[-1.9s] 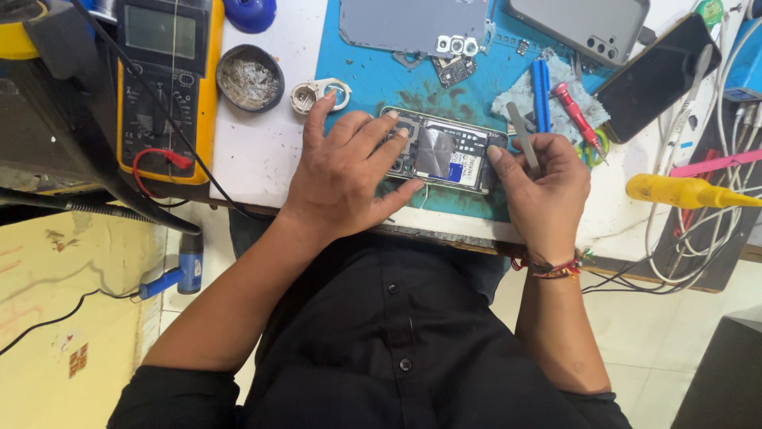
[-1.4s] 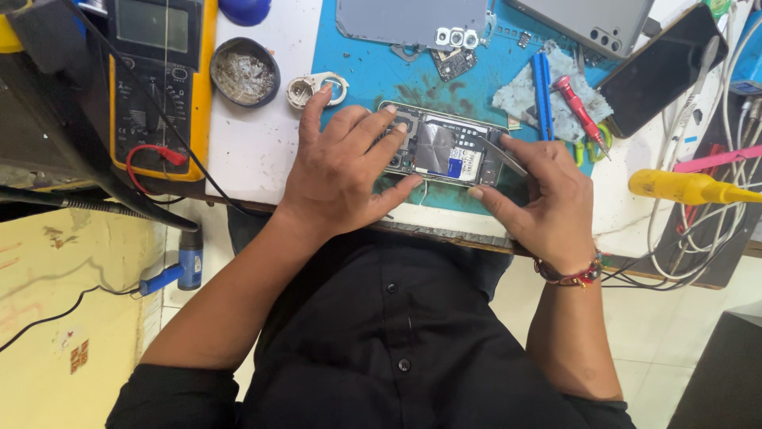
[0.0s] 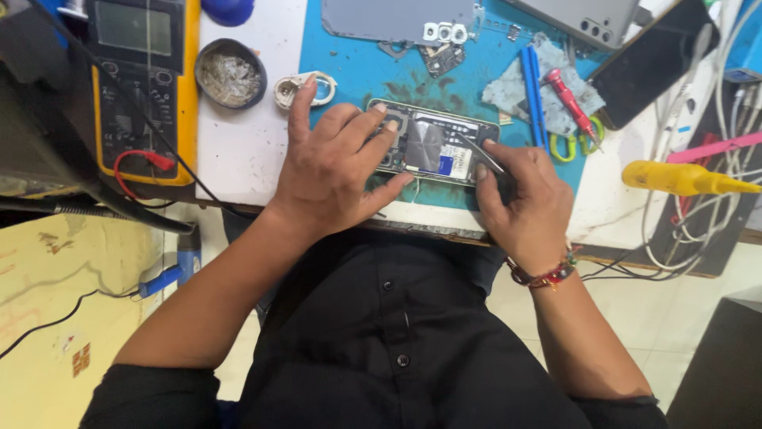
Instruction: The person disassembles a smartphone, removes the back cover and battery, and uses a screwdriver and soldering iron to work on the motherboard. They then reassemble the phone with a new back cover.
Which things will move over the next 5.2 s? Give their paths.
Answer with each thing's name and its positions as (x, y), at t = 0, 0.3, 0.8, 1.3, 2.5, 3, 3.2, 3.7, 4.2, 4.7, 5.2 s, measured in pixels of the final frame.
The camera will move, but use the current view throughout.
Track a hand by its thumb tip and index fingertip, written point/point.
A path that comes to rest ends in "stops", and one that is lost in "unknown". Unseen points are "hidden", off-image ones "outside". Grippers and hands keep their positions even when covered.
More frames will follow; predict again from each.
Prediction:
opened smartphone: (431, 144) (431, 148) (431, 146) (421, 140) (424, 136) (415, 135) (413, 134) (409, 133) (412, 137) (412, 140) (394, 138)
red precision screwdriver: (573, 107) (573, 107) (562, 88) (625, 84) (599, 92) (454, 103) (451, 101) (423, 99) (427, 102) (423, 104) (474, 131)
metal tweezers: (483, 156) (535, 143) (656, 40) (635, 16) stops
stained light blue cloth: (542, 88) (542, 88) (542, 88) (566, 69) (534, 100) (531, 94) stops
right hand: (486, 170)/(490, 147) (529, 160)/(543, 141) (559, 103)/(566, 85) (617, 81)/(627, 72) (588, 104)/(579, 89) (458, 100)/(499, 74) (452, 103)/(489, 73) (420, 101)/(436, 85) (439, 93)/(486, 110) (430, 83)/(479, 102) (458, 129)/(476, 131)

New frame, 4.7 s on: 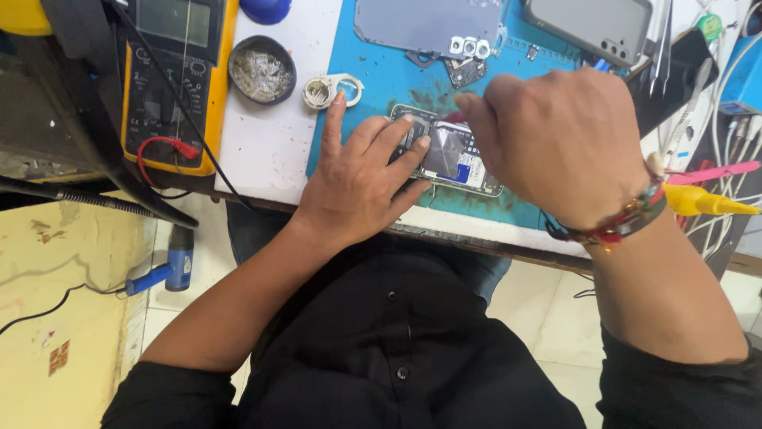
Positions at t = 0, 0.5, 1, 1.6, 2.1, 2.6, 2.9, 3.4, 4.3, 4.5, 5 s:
red precision screwdriver: (458, 117) (506, 146) (454, 207) (511, 143) (440, 74) (459, 109) (458, 114) (468, 151) (475, 161) (474, 160) (441, 143)
left hand: (425, 184)/(420, 144) (418, 192)/(406, 141) (382, 215)/(374, 216) (343, 155)/(344, 148) (375, 121)/(361, 101) (393, 132)/(386, 122) (395, 136)/(390, 122) (410, 197)/(405, 168) (389, 201)/(394, 172) (384, 198)/(391, 169) (379, 196)/(390, 166)
right hand: (465, 97)/(512, 119) (489, 143)/(506, 146) (470, 205)/(465, 197) (518, 139)/(527, 133) (437, 71)/(467, 50) (467, 107)/(504, 78) (464, 115)/(500, 91) (471, 157)/(504, 116) (477, 172)/(516, 139) (477, 174)/(519, 142) (443, 152)/(462, 117)

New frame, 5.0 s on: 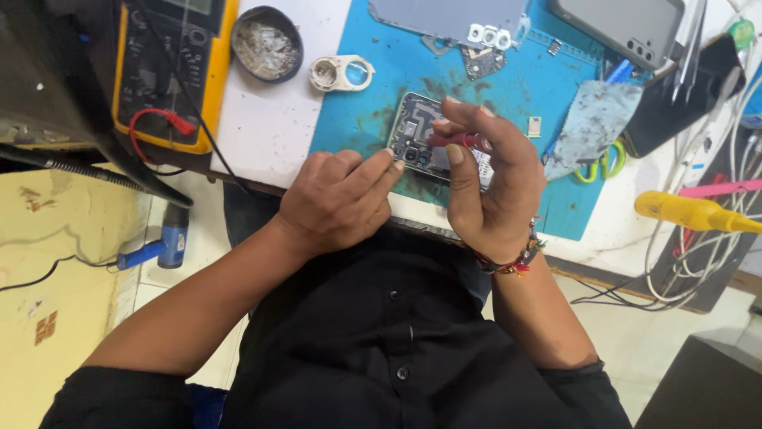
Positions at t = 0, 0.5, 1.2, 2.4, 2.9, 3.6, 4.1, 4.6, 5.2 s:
opened smartphone: (450, 142) (431, 135) (434, 137) (459, 148) (446, 145) (446, 145) (447, 141) (436, 141) (445, 167)
red precision screwdriver: (455, 139) (441, 130) (438, 134) (518, 88) (459, 57) (440, 129) (445, 115) (433, 116) hidden
left hand: (384, 191)/(397, 160) (386, 188)/(398, 155) (410, 184)/(409, 112) (427, 186)/(401, 117) (385, 129)/(373, 95) (389, 136)/(385, 125) (420, 187)/(393, 63) stops
right hand: (455, 148)/(480, 113) (438, 140)/(462, 131) (433, 141)/(465, 133) (522, 90)/(553, 64) (463, 58)/(491, 36) (447, 136)/(470, 108) (448, 113)/(453, 72) (431, 119)/(427, 86) (436, 115)/(461, 101)

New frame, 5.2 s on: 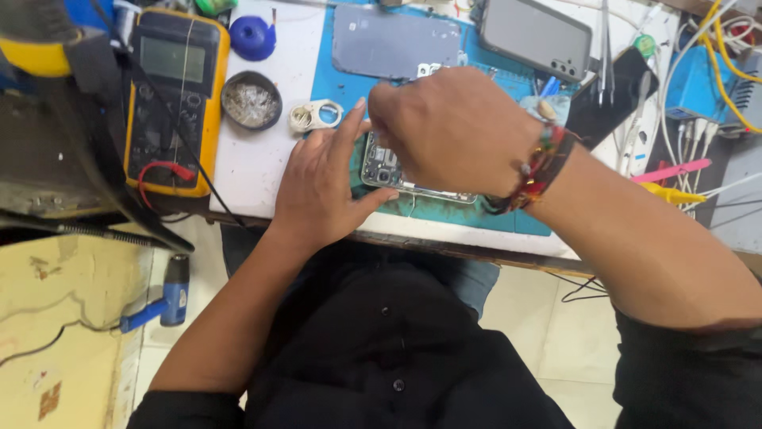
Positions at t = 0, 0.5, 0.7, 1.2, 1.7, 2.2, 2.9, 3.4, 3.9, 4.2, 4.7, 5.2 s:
opened smartphone: (411, 179) (412, 180) (406, 180) (423, 162) (423, 156) (421, 158) (421, 156) (412, 157) (414, 157) (413, 154) (425, 165) (432, 155)
red precision screwdriver: hidden hidden hidden (453, 175) (440, 186) (434, 188) (419, 194) hidden hidden hidden (447, 144) (382, 90)
white folding magnifier loupe: (316, 114) (316, 114) (316, 114) (316, 114) (316, 114) (316, 114) (316, 114) (316, 114) (316, 114) (316, 114) (316, 114) (314, 88)
left hand: (394, 199)/(356, 101) (392, 200)/(356, 107) (391, 198)/(355, 105) (393, 196)/(366, 103) (395, 195)/(368, 100) (394, 196)/(366, 101) (392, 194)/(366, 101) (384, 193)/(373, 103) (382, 192)/(374, 106) (385, 195)/(376, 111) (398, 203)/(378, 118) (341, 134)/(334, 100)
right hand: (395, 134)/(414, 121) (390, 131)/(395, 124) (387, 131)/(395, 121) (446, 177)/(482, 145) (442, 197)/(469, 184) (436, 199)/(459, 187) (412, 196)/(420, 187) (407, 181)/(431, 172) (404, 175)/(432, 171) (414, 189)/(431, 184) (432, 149)/(441, 141) (381, 91)/(386, 74)

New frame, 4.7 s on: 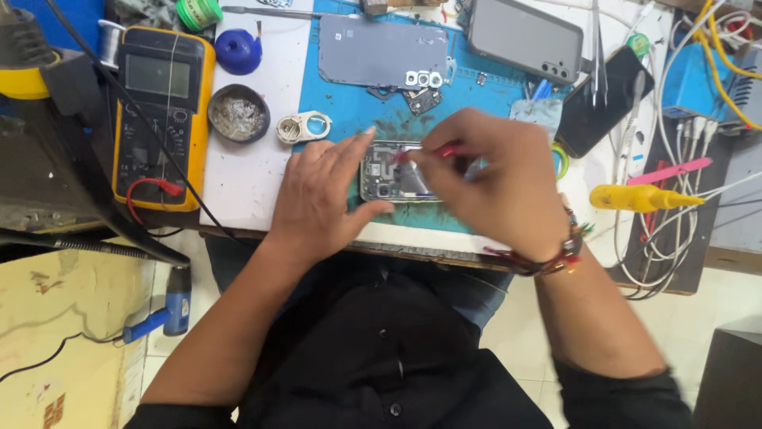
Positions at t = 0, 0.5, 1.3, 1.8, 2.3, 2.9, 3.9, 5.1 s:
red precision screwdriver: (436, 153) (371, 98) (442, 138) (443, 147) (434, 145) (410, 145) hidden (475, 100)
white folding magnifier loupe: (304, 126) (304, 98) stops
left hand: (392, 211)/(368, 127) (332, 143)/(324, 110) (381, 158)/(377, 147) (381, 157)/(379, 144) (379, 157)/(376, 144) (400, 209)/(366, 100) (390, 203)/(368, 106) (387, 204)/(371, 115)
right hand: (420, 157)/(430, 149) (371, 100)/(375, 83) (449, 136)/(469, 99) (443, 145)/(466, 109) (424, 154)/(462, 114) (413, 152)/(417, 115) (389, 196)/(417, 191) (467, 100)/(481, 80)

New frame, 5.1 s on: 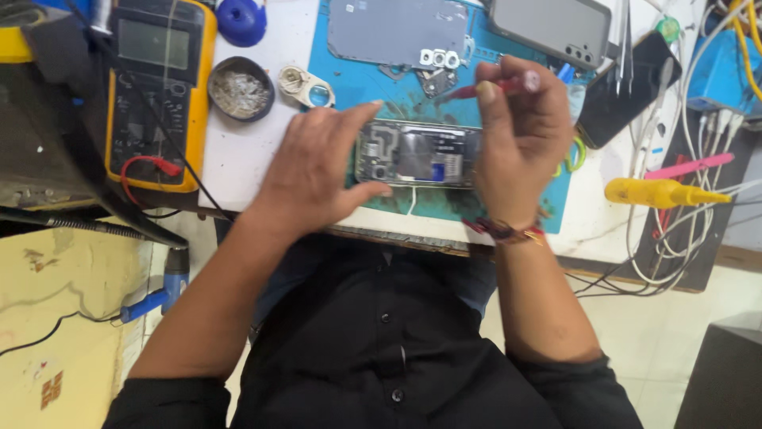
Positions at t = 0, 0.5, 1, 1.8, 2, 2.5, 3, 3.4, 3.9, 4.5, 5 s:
red precision screwdriver: (486, 89) (467, 117) (493, 156) (506, 176) (519, 153) (506, 151) (500, 151) (495, 152) (520, 98) (481, 134) (478, 149)
left hand: (389, 196)/(374, 102) (392, 155)/(378, 120) (419, 158)/(420, 142) (449, 182)/(451, 165) (454, 199)/(446, 161) (448, 196)/(442, 167) (448, 197)/(440, 168) (448, 195)/(441, 168) (421, 169)/(395, 116) (412, 156)/(402, 127) (413, 162)/(413, 146)
right hand: (477, 89)/(493, 68) (470, 123)/(499, 103) (495, 168)/(529, 150) (509, 181)/(558, 151) (522, 159)/(558, 128) (494, 146)/(517, 133) (494, 149)/(534, 152) (493, 151)/(528, 159) (507, 103)/(531, 76) (491, 134)/(528, 113) (486, 148)/(525, 130)

